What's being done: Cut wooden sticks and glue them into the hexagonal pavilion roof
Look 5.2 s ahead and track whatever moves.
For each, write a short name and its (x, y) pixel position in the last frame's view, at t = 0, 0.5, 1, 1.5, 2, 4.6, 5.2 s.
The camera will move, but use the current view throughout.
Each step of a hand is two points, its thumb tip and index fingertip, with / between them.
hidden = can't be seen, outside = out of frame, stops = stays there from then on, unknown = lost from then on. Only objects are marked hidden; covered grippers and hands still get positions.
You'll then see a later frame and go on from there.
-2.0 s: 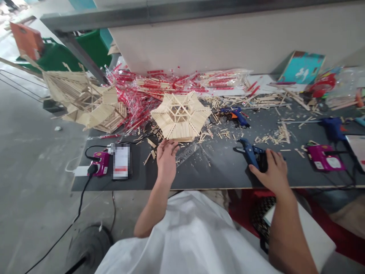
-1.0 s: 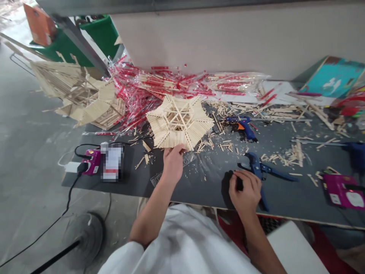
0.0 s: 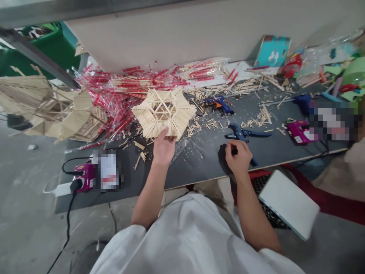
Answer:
hexagonal wooden stick pavilion: (164, 114) (163, 109) (166, 104) (169, 119) (169, 117) (173, 120) (173, 120)
clear plastic stencil ruler: (179, 153) (179, 153) (179, 153) (166, 164) (182, 164) (187, 82) (192, 88)
left hand: (168, 127)/(166, 129) (158, 124)/(157, 129) (141, 112)/(145, 104) (148, 119)/(151, 112) (151, 121)/(155, 117) (168, 103)/(165, 88) (155, 113)/(172, 109)
right hand: (229, 145)/(228, 143) (227, 145)/(226, 142) (208, 151)/(205, 148) (168, 165)/(161, 162) (181, 166)/(172, 162) (196, 103)/(191, 74) (194, 93)/(189, 93)

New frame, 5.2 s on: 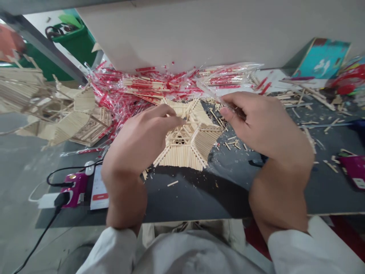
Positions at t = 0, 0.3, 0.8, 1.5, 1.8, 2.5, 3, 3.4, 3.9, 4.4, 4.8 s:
clear plastic stencil ruler: (220, 100) (220, 101) (217, 113) (210, 127) (204, 127) (202, 128) (202, 127) (203, 127) (206, 128) stops
left hand: (164, 130)/(187, 126) (168, 132)/(184, 132) (168, 124)/(177, 123) (177, 126)/(183, 115) (176, 126)/(179, 116) (179, 126)/(181, 119) (179, 125)/(183, 121) (183, 129)/(183, 117) (185, 130)/(187, 128) stops
right hand: (223, 108)/(214, 107) (224, 109)/(215, 113) (218, 120)/(213, 107) (216, 134)/(204, 122) (212, 133)/(200, 122) (209, 133)/(197, 124) (209, 133)/(197, 125) (209, 133)/(198, 126) (209, 133)/(203, 128) (209, 135)/(209, 131) (209, 134)/(209, 132)

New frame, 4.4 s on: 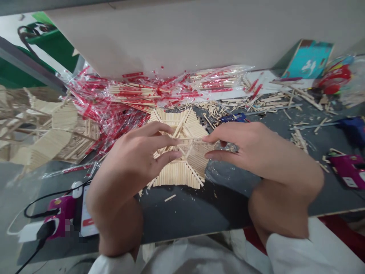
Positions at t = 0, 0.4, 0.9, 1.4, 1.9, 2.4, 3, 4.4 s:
left hand: (179, 151)/(180, 146) (180, 151)/(181, 145) (178, 150)/(181, 145) (178, 150)/(182, 146) (180, 151)/(181, 146) (179, 152)/(181, 145) (182, 153)/(180, 146) (176, 153)/(176, 155)

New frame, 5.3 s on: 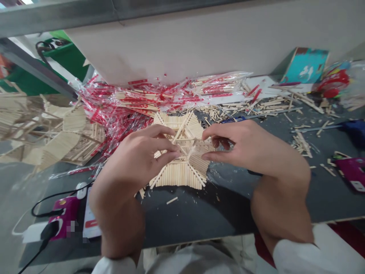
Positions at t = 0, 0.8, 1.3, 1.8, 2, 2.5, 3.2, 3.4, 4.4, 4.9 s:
clear plastic stencil ruler: (197, 146) (198, 147) (197, 146) (198, 146) (197, 147) (197, 147) (198, 227) (199, 216) (208, 210) (208, 210)
left hand: (178, 152)/(179, 155) (179, 152)/(179, 154) (178, 153)/(178, 154) (179, 153)/(178, 155) (179, 153)/(178, 155) (179, 152)/(179, 154) (187, 256)/(190, 232) (183, 234)/(183, 220) (143, 178)/(146, 171) (155, 184)/(157, 177)
right hand: (203, 155)/(204, 144) (203, 155)/(209, 144) (203, 155)/(211, 146) (203, 154)/(209, 145) (202, 154)/(209, 146) (202, 156)/(209, 145) (202, 250)/(204, 234) (195, 231)/(196, 220) (215, 176)/(210, 164) (218, 137)/(218, 135)

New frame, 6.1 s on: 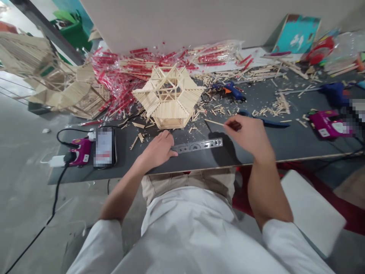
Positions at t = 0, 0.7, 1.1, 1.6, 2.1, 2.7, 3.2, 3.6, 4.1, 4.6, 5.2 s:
clear plastic stencil ruler: (197, 145) (193, 155) (201, 152) (198, 150) (193, 151) (190, 152) (190, 153) (190, 153) (190, 155) (188, 151) (187, 151)
thin wooden stick: (216, 123) (208, 120) (193, 127) (187, 130) (185, 133) stops
left hand: (176, 153)/(173, 147) (190, 130)/(187, 130) (187, 130)/(188, 127) (184, 128)/(186, 131) (181, 128)/(183, 133) (181, 129)/(182, 134) (183, 129)/(182, 134) (183, 128)/(183, 135) (183, 128)/(183, 135) (180, 125)/(180, 130) (181, 125)/(179, 132)
right hand: (226, 128)/(225, 127) (205, 124)/(207, 124) (198, 128)/(202, 127) (188, 133)/(189, 136) (184, 135)/(184, 138) (182, 135)/(183, 137) (183, 135)/(184, 138) (184, 136)/(186, 141) stops

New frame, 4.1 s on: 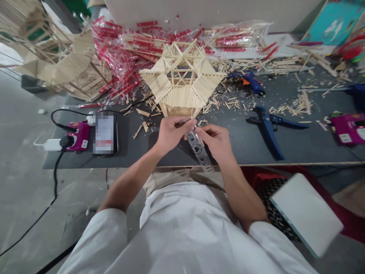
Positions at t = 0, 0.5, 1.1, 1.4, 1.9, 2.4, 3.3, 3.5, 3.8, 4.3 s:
clear plastic stencil ruler: (200, 150) (198, 146) (197, 145) (195, 144) (194, 145) (194, 146) (194, 149) (196, 152) stops
left hand: (197, 120)/(194, 128) (193, 115)/(191, 121) (194, 116)/(190, 123) (193, 116)/(189, 124) (192, 115)/(189, 123) (192, 116)/(188, 124) (187, 121)/(185, 121) (190, 125)/(190, 123) stops
right hand: (195, 129)/(195, 134) (196, 133)/(196, 135) (195, 132)/(197, 134) (194, 131)/(197, 134) (195, 131)/(198, 135) (195, 131)/(199, 135) (198, 126)/(200, 128) (196, 128)/(199, 128) stops

